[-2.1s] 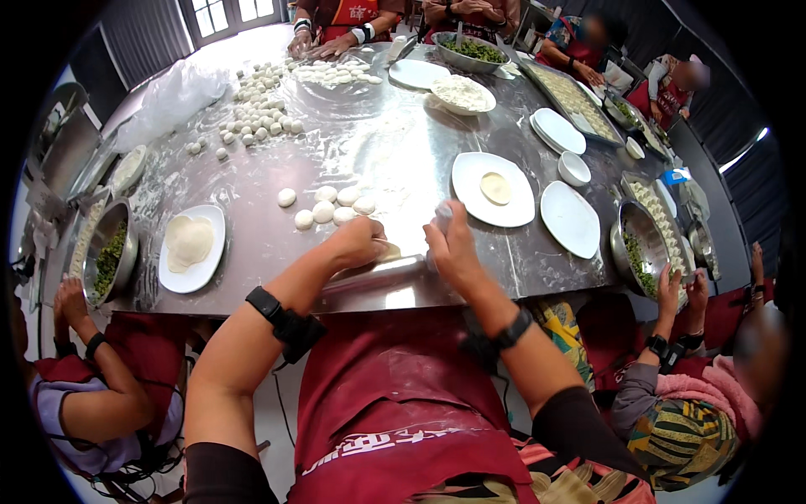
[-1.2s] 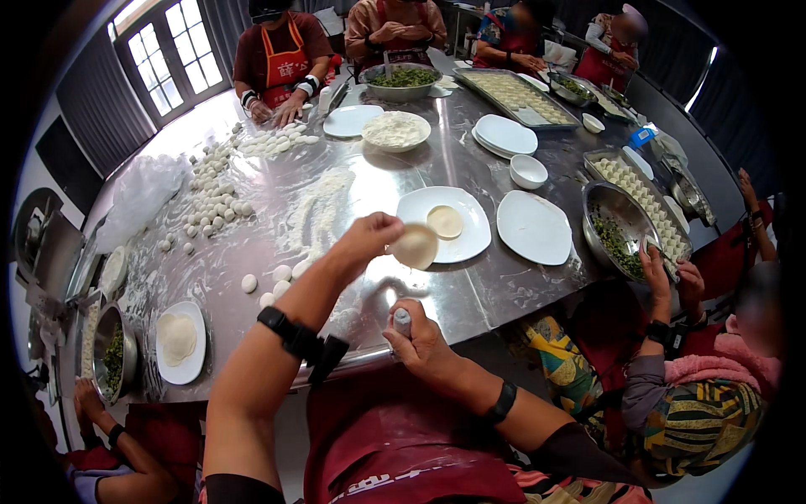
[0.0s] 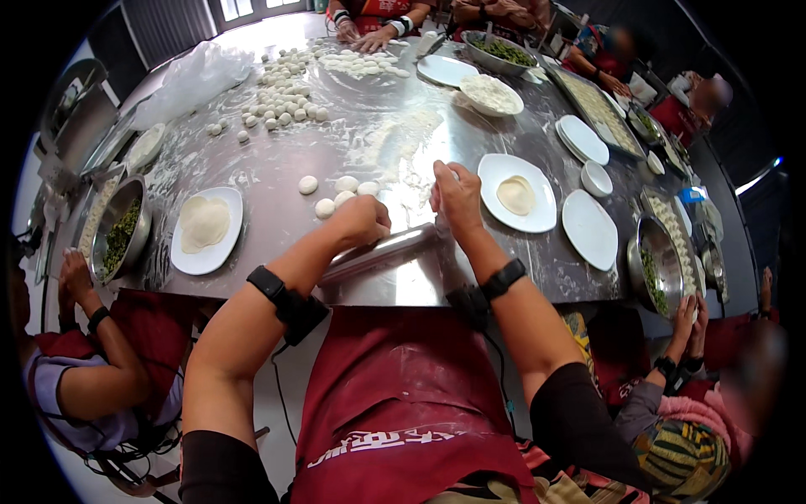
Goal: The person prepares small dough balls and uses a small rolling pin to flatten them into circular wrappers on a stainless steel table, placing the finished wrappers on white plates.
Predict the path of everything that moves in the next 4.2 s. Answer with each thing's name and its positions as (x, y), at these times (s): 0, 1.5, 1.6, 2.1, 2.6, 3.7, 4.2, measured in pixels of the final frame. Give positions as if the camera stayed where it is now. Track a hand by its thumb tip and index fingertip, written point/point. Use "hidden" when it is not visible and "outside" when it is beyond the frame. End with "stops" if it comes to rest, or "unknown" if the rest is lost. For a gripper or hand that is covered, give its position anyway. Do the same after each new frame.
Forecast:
steel rolling pin with handle: (382, 252) (385, 255) (390, 272) (390, 281) (392, 292) (390, 294) (384, 303)
white dough piece: (379, 237) (386, 242) (396, 253) (393, 256) (393, 260) stops
left hand: (381, 235)/(381, 231) (383, 240)/(382, 239) (384, 245)/(382, 243) (389, 244)/(384, 243) (391, 246)/(386, 246) (383, 250)/(381, 250) (384, 245)/(379, 244)
right hand: (439, 168)/(438, 187) (434, 182)/(442, 198) (447, 212)/(454, 227) (451, 220)/(455, 234) (456, 226)/(461, 242) (460, 235)/(465, 249) (465, 258)/(471, 274)

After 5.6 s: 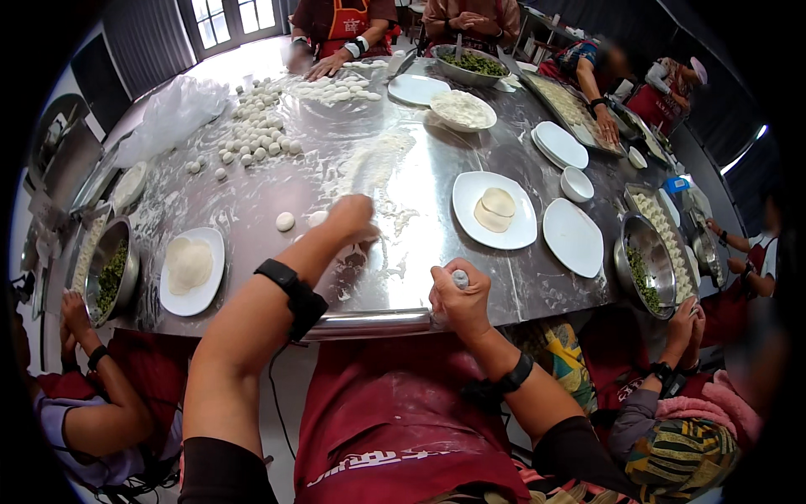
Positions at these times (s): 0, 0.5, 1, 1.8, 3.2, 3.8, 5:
steel rolling pin with handle: (375, 324) (368, 316) (372, 320) (374, 325) (371, 297) (374, 287) (374, 323)
white dough piece: (363, 231) (367, 285) (373, 295) (404, 221) (378, 277) (381, 267) (377, 289)
left hand: (375, 234)/(367, 223) (373, 278)/(369, 269) (366, 288)/(365, 287) (394, 215)/(389, 213) (369, 276)/(366, 277) (375, 270)/(371, 270) (371, 281)/(368, 276)
right hand: (434, 271)/(441, 284) (435, 251)/(441, 263) (434, 250)/(439, 260) (433, 282)/(440, 294) (421, 228)/(428, 239) (413, 219)/(421, 231) (433, 259)/(440, 271)

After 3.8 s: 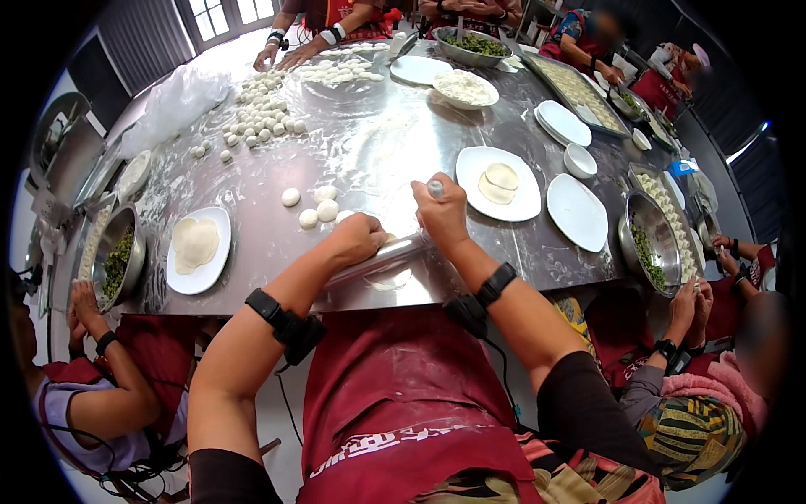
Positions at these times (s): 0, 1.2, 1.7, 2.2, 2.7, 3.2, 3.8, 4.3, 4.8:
steel rolling pin with handle: (380, 258) (380, 294) (378, 289) (377, 295) (377, 295) (378, 296) (378, 287) (378, 269) (384, 261)
white dough piece: (387, 239) (383, 261) (379, 262) (395, 258) (503, 196) stops
white dough piece: (327, 210) (327, 210) (327, 210) (327, 210) (336, 216) (372, 246) (375, 257) (377, 254) hidden
left hand: (380, 242)/(377, 243) (377, 253)/(374, 249) (373, 251)/(367, 254) (404, 233)/(395, 240) (356, 220)/(355, 198) (374, 246)/(369, 240) (374, 251)/(374, 248) (375, 249)/(373, 248) (381, 250)/(378, 246)
right hand: (417, 190)/(426, 202) (438, 229)/(445, 240) (434, 223)/(444, 234) (428, 254)/(437, 261) (427, 256)/(435, 262) (442, 244)/(450, 253) (438, 218)/(444, 227) (424, 202)/(433, 212) (422, 198)/(431, 208)

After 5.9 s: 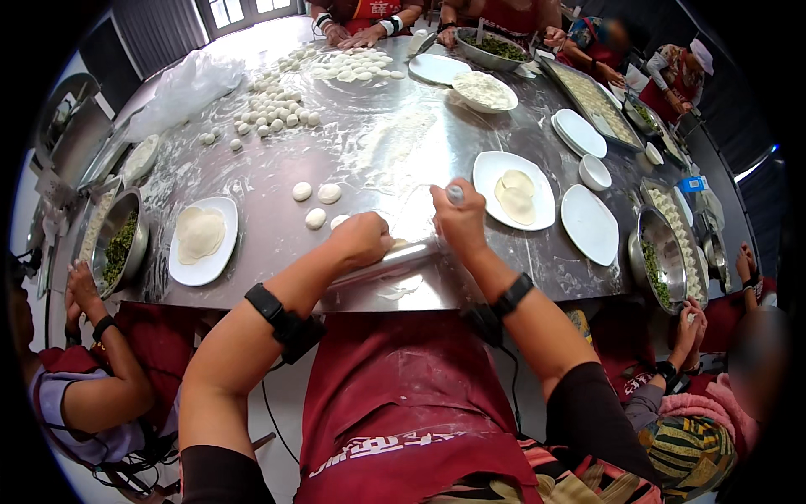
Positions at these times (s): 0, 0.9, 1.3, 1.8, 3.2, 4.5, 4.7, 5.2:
steel rolling pin with handle: (384, 262) (388, 263) (391, 268) (390, 264) (386, 297) (386, 264) (385, 298) (384, 284)
white dough piece: (395, 243) (400, 246) (402, 249) (401, 245) (498, 173) stops
white dough piece: (340, 222) (340, 222) (340, 222) (340, 222) (326, 237) (391, 245) (394, 263) (392, 260)
left hand: (388, 244)/(379, 242) (391, 245)/(387, 244) (394, 253)/(389, 251) (392, 246)/(388, 245) (352, 231)/(353, 214) (385, 248)/(382, 244) (383, 256)/(381, 254) (384, 253)/(380, 253)
right hand: (432, 191)/(441, 203) (432, 196)/(442, 207) (438, 206)/(445, 215) (434, 201)/(444, 212) (432, 249)/(442, 257) (434, 199)/(443, 210) (448, 231)/(455, 241) (444, 222)/(452, 235)

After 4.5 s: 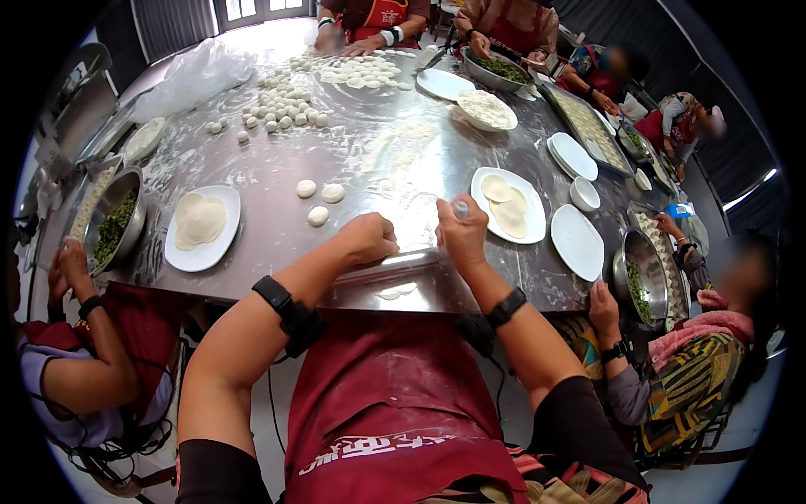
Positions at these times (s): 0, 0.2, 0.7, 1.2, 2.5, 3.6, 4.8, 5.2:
steel rolling pin with handle: (388, 265) (385, 297) (385, 284) (388, 274) (388, 292) (387, 267) (379, 268) (391, 296)
white dough piece: (390, 249) (393, 266) (392, 263) (393, 258) (397, 261) (400, 249) (383, 252) (396, 275)
right hand: (440, 206)/(448, 217) (451, 237)/(458, 248) (448, 228)/(455, 241) (444, 218)/(453, 231) (453, 242)/(462, 254) (442, 209)/(452, 221) (438, 207)/(449, 218) (443, 263)/(453, 271)

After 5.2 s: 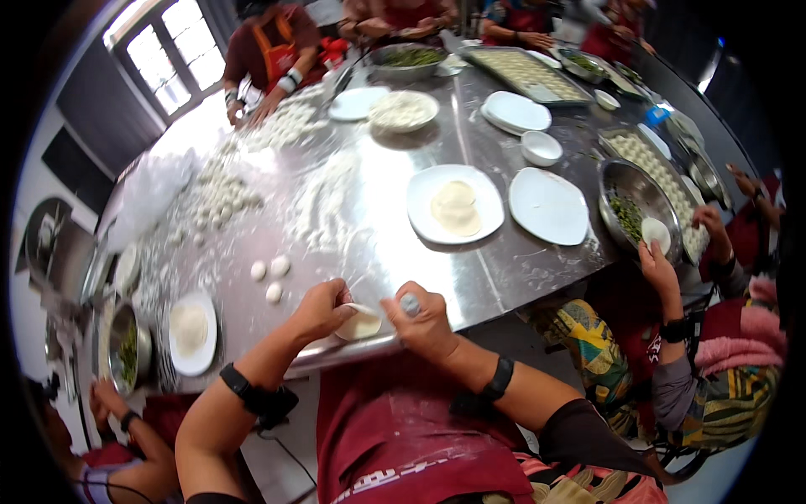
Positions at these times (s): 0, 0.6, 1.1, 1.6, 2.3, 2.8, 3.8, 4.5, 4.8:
steel rolling pin with handle: (343, 353) (338, 355) (339, 351) (336, 352) (337, 351) (345, 340) (349, 320) (349, 348) (344, 319)
white dough piece: (358, 323) (471, 211) stops
white dough piece: (280, 266) (288, 258) (295, 252) (354, 223) (319, 298) (334, 318) hidden (340, 326) (339, 304)
left hand: (357, 307)/(345, 304) (297, 235)/(288, 226) (310, 262)/(285, 234) (358, 229)/(359, 208) (326, 293)/(323, 286) (342, 306)/(340, 301) (344, 304)/(342, 302) (340, 310)/(338, 306) (342, 303)/(343, 302)
right hand: (384, 303)/(398, 306) (383, 308)/(387, 306) (396, 296)/(407, 302) (392, 293)/(403, 298) (386, 286)/(399, 293) (381, 267)/(396, 276) (376, 246)/(386, 256) (390, 281)/(404, 290) (371, 242)/(381, 250)

